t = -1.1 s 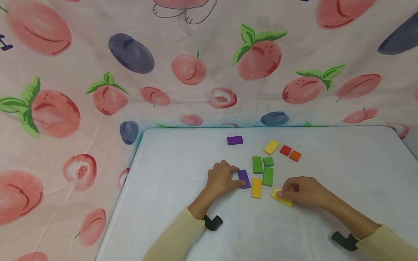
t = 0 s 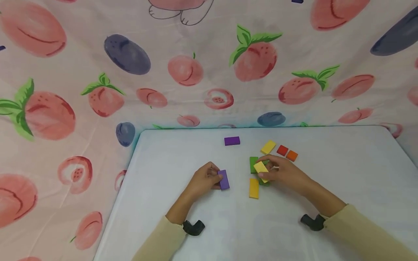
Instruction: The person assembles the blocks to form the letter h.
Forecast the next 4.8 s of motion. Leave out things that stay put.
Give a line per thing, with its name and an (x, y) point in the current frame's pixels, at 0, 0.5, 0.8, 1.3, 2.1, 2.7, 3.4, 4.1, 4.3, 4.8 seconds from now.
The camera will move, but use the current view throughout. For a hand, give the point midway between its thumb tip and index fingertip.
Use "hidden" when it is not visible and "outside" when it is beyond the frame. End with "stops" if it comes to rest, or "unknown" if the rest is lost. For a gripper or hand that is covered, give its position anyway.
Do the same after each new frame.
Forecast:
purple rectangular block: (223, 180) (224, 186) (225, 190) stops
light yellow rectangular block: (262, 171) (241, 165) (235, 166) (227, 170) (226, 172) (224, 173) stops
left hand: (223, 174) (223, 180) (224, 183) (222, 186) (222, 187) (221, 187) (221, 187) (222, 188) (222, 188) (219, 179)
right hand: (257, 168) (239, 162) (233, 162) (227, 166) (229, 169) (228, 172) (228, 173) unknown

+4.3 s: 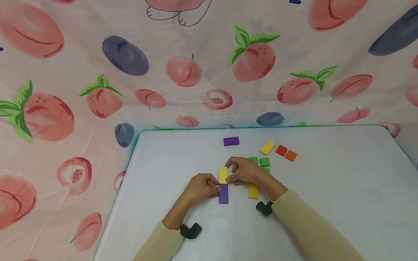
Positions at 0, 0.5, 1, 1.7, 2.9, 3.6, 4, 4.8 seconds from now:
golden yellow rectangular block: (253, 191) (253, 191) (253, 191) (252, 189) (252, 183) (241, 168) (235, 162) (228, 157)
left hand: (221, 188) (218, 179) (222, 181) (222, 185) stops
right hand: (227, 174) (233, 166) (251, 177) (253, 187) (251, 179) (239, 162) (235, 156) (231, 153)

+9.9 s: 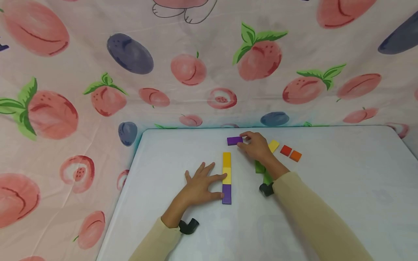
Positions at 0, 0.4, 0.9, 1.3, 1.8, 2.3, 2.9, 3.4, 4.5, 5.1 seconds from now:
purple rectangular block: (235, 141) (235, 141) (236, 141) (237, 142) (236, 143) (234, 143) (230, 142) (229, 144) stops
right hand: (240, 139) (240, 139) (241, 141) (243, 144) (241, 144) (234, 140) (231, 139) (230, 141) stops

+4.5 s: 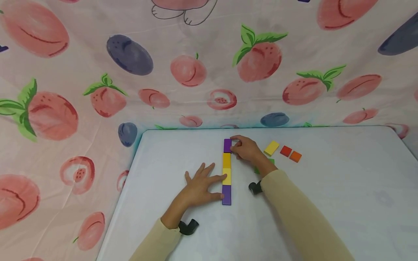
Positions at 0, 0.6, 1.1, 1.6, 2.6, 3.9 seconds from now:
right hand: (231, 143) (231, 143) (231, 144) (230, 144) (235, 139) (261, 162)

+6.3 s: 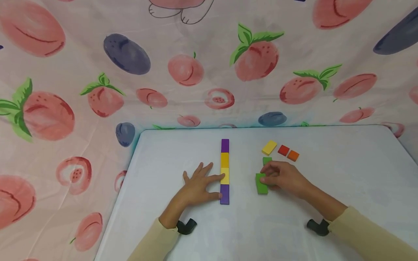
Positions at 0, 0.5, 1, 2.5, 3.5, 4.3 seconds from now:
green rectangular block: (261, 183) (263, 191) (263, 194) stops
right hand: (261, 176) (264, 184) (263, 188) (262, 191) (280, 167) (279, 167)

